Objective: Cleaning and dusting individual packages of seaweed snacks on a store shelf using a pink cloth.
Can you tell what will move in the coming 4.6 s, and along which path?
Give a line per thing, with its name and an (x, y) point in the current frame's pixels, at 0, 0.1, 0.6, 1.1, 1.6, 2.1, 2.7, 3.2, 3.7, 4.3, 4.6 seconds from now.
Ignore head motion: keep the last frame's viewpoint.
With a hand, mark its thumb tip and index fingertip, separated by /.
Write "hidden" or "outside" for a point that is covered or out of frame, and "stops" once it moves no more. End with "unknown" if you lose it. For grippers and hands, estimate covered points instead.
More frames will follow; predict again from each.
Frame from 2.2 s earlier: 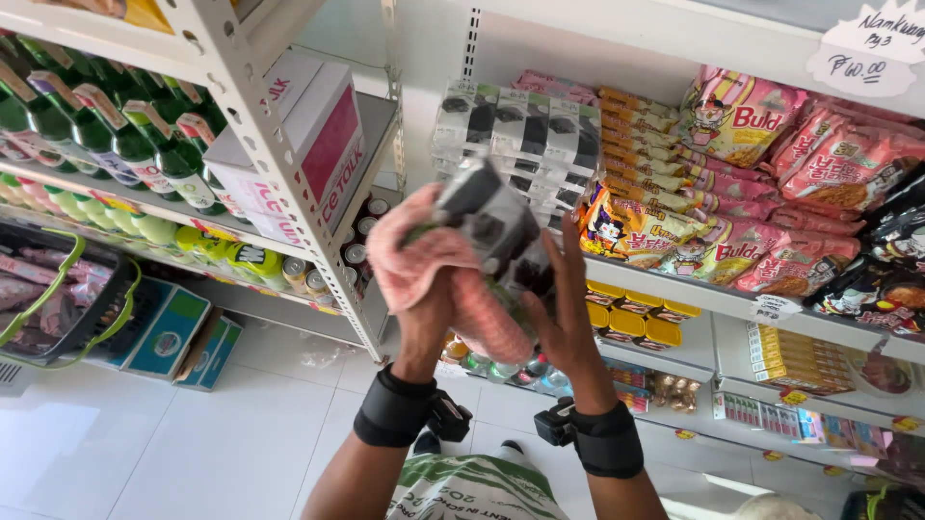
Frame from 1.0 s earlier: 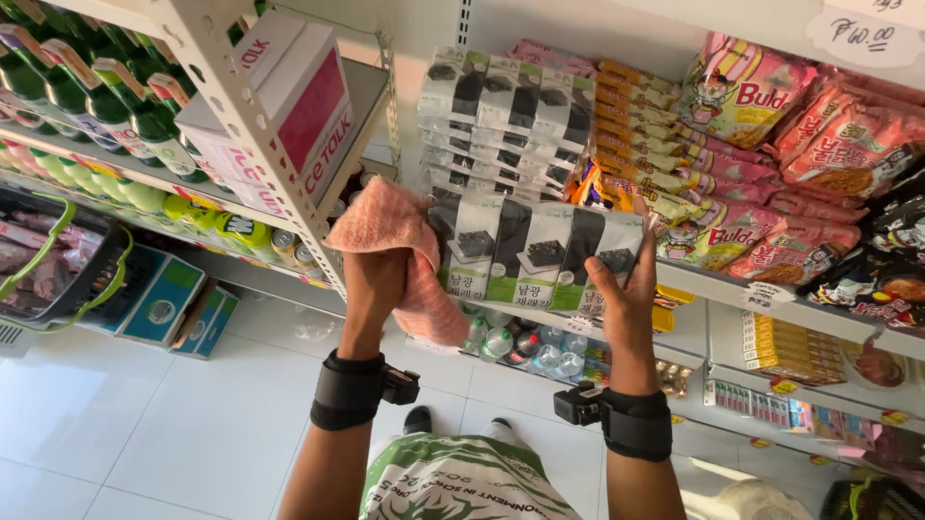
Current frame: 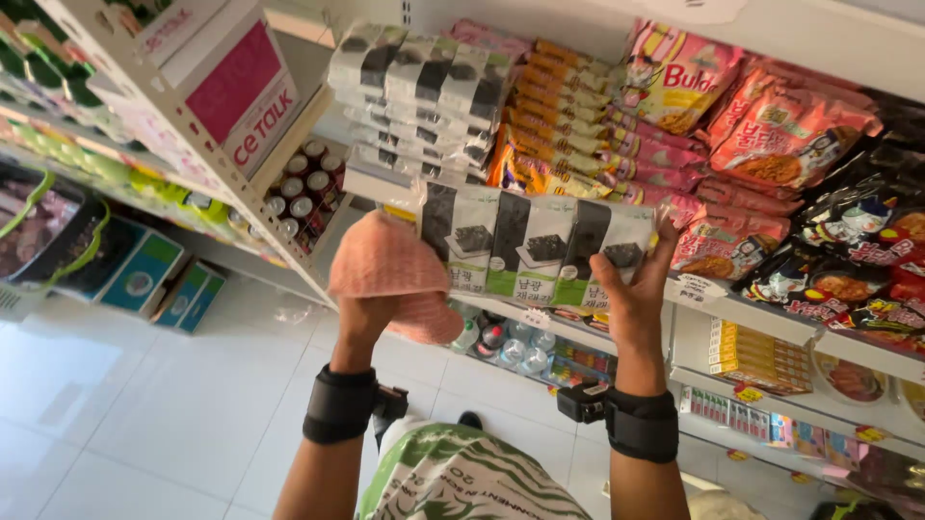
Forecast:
pink cloth: (393, 272) (372, 264) (393, 274) (309, 170) (267, 138) (289, 188) (316, 123) (321, 98) (326, 102) (302, 146) (352, 194)
seaweed snack three-pack: (535, 248) (534, 236) (508, 214) (426, 100) (358, 155) (461, 154) (426, 45) (407, 48) (410, 51) (433, 59) (433, 59)
left hand: (404, 262)/(391, 236) (392, 256)/(377, 232) (402, 262)/(385, 214) (327, 164)/(307, 125) (296, 118)/(291, 87) (312, 172)/(321, 135) (330, 117)/(313, 70) (324, 85)/(301, 48) (331, 101)/(315, 55) (317, 137)/(274, 101) (357, 172)/(321, 134)
right hand: (596, 259)/(648, 210) (596, 261)/(650, 216) (582, 231)/(616, 204) (494, 179)/(539, 121) (448, 168)/(480, 135) (500, 141)/(556, 117) (489, 103)/(569, 95) (476, 115)/(516, 83) (479, 130)/(501, 86) (502, 166)/(509, 136) (512, 201)/(514, 181)

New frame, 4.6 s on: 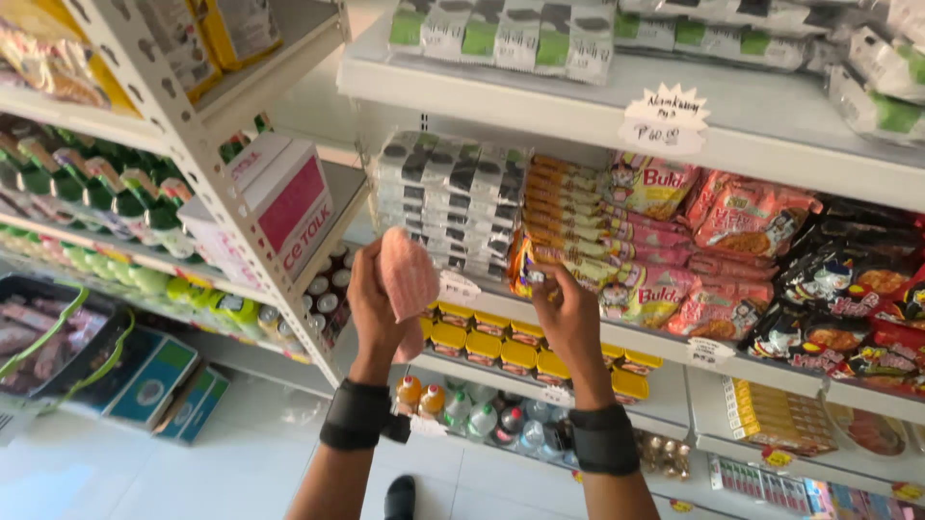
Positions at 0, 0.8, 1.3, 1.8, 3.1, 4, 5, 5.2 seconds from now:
pink cloth: (408, 282) (466, 59) (455, 96) (442, 63) (398, 240) (449, 257) (394, 246) (400, 307)
seaweed snack three-pack: (502, 32) (502, 32) (516, 39) (529, 9) (465, 230) (493, 250) (458, 266) (456, 271)
left hand: (411, 264)/(384, 236) outside (438, 6)/(415, 12) outside (411, 242)/(388, 216) (472, 249)/(456, 213) (407, 263)/(404, 246) (359, 254)/(369, 245)
right hand: (536, 278)/(536, 262) (569, 14)/outside (553, 42)/(565, 35) (580, 12)/(603, 27) (527, 215)/(515, 211) (529, 270)/(536, 225) (481, 281)/(496, 243) (485, 280)/(498, 245)

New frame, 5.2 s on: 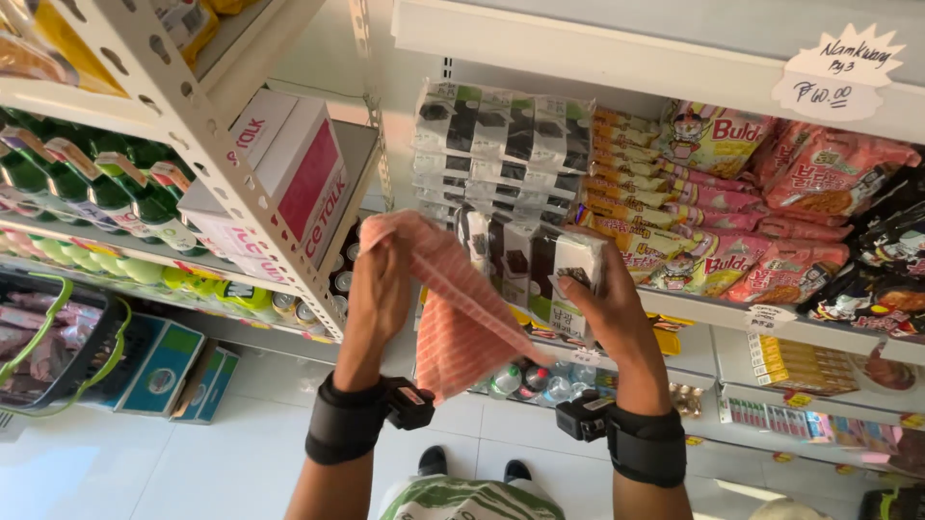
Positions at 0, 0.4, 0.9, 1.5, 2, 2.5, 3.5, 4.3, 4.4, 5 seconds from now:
pink cloth: (457, 311) (485, 272) (490, 279) (436, 303) (430, 316) (506, 352) (505, 323) (449, 309) (437, 311) (450, 291)
seaweed snack three-pack: (523, 267) (553, 269) (441, 273) (496, 304) (515, 308) (556, 333) (557, 306) (527, 257) (516, 267) (500, 271)
left hand: (405, 250)/(412, 236) (451, 301)/(475, 267) (525, 314)/(499, 248) (451, 286)/(442, 252) (465, 295)/(454, 269) (542, 346)/(533, 310) (527, 325)/(515, 283) (492, 303)/(482, 259) (476, 302)/(468, 264) (500, 283)/(492, 238)
right hand: (565, 281)/(575, 235) (547, 282)/(557, 235) (523, 311)/(528, 256) (534, 337)/(539, 255) (581, 328)/(575, 267) (565, 357)/(564, 301) (566, 317)/(572, 286) (568, 284)/(601, 233) (557, 290)/(596, 223) (514, 311)/(533, 249)

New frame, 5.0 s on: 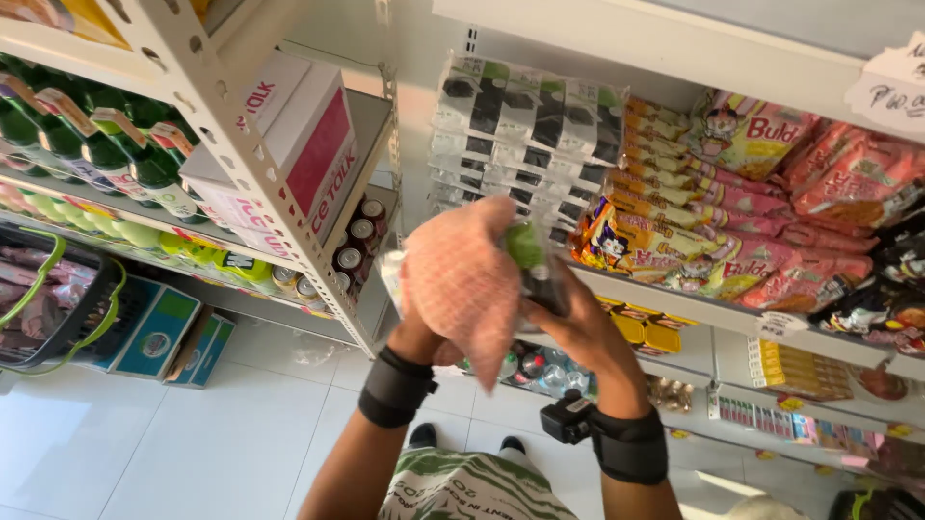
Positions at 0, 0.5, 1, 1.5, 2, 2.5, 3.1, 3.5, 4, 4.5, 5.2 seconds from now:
pink cloth: (462, 282) (417, 297) (409, 301) (385, 287) (401, 291) (468, 327) (473, 331) (521, 354) (504, 335) (444, 273) (418, 161)
seaweed snack three-pack: (513, 263) (511, 282) (507, 279) (488, 278) (484, 299) (557, 271) (601, 309) (582, 271) (579, 278) (532, 182) (553, 93)
left hand: (514, 277)/(510, 230) (462, 267)/(454, 231) (442, 263)/(430, 238) (419, 272)/(397, 231) (420, 267)/(409, 230) (497, 324)/(497, 267) (521, 336)/(524, 309) (572, 327)/(548, 285) (539, 299)/(523, 263) (475, 250)/(468, 217) (450, 165)/(450, 139)
right hand: (526, 305)/(547, 242) (576, 310)/(588, 249) (576, 303)/(585, 245) (557, 296)/(591, 233) (504, 324)/(516, 268) (571, 286)/(583, 243) (650, 274)/(656, 233) (628, 291)/(625, 229) (633, 308)/(626, 259) (651, 266)/(671, 192) (658, 121)/(680, 84)

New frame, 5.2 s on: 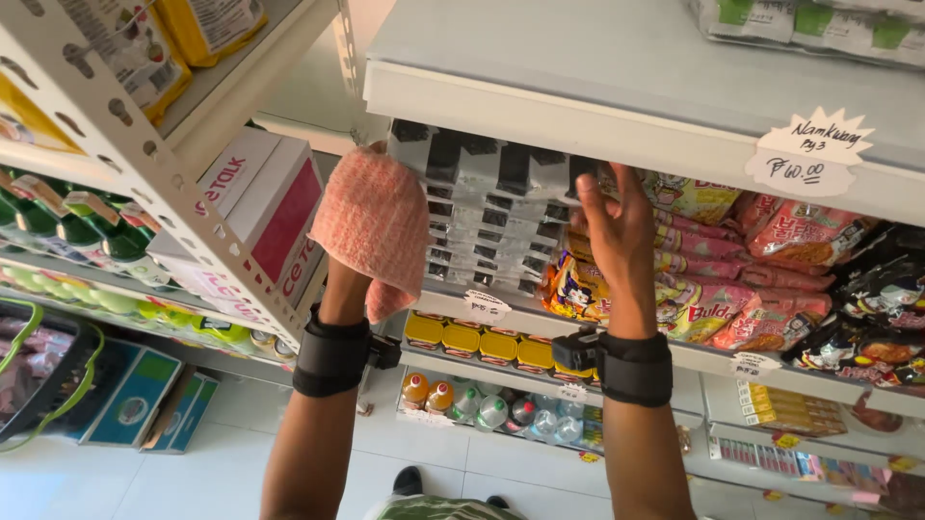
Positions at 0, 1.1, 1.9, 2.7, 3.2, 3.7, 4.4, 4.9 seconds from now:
pink cloth: (374, 224) (356, 249) (499, 289) (551, 352) (514, 84) outside outside outside
seaweed snack three-pack: (491, 159) (486, 152) (495, 233) stops
left hand: (406, 225)/(404, 202) (398, 216)/(379, 191) (535, 279)/(512, 257) (578, 305)/(567, 286) (628, 203)/(619, 186) outside outside outside
right hand: (588, 181)/(608, 144) (550, 201)/(580, 162) (551, 282)/(552, 271) (637, 335)/(632, 311) outside outside outside outside

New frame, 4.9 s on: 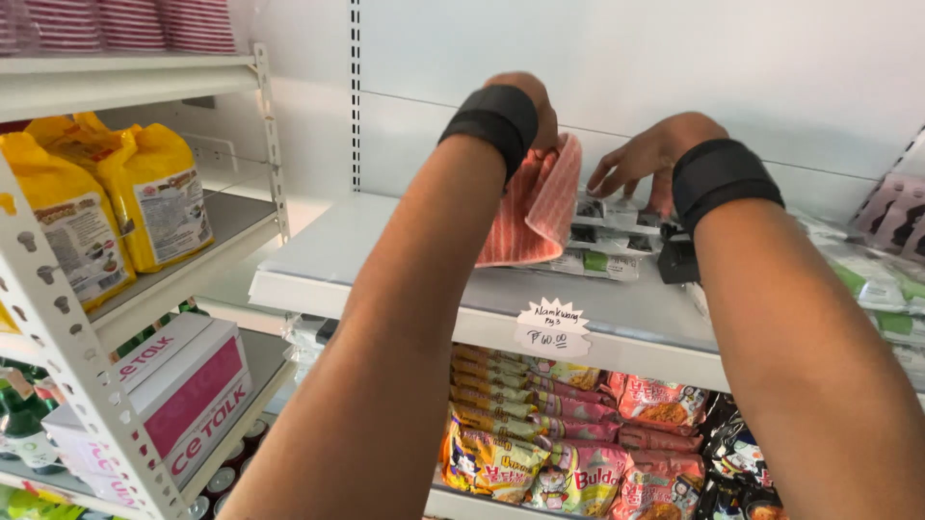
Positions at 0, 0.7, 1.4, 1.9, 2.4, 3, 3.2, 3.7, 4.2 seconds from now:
pink cloth: (535, 202) (403, 202) (401, 160) (301, 355) outside (350, 482) (353, 489) (330, 473) (287, 497)
seaweed snack three-pack: (607, 214) (432, 230) (406, 155) hidden (446, 479) (393, 454) (353, 433) (352, 443) (381, 477)
left hand: (542, 146)/(530, 143) (414, 146)/(407, 154) (405, 101)/(415, 110) (300, 320)/(268, 272) (382, 499)/(382, 473) (383, 478)/(367, 423) (382, 485)/(384, 433) (362, 483)/(357, 429) (294, 450)/(279, 410)
right hand: (604, 196)/(597, 183) (515, 204)/(569, 200) (521, 135)/(583, 122) (506, 339)/(592, 249) (501, 495)/(502, 443) (435, 495)/(430, 447) (437, 496)/(433, 459) (426, 511)/(434, 468) (479, 475)/(470, 439)

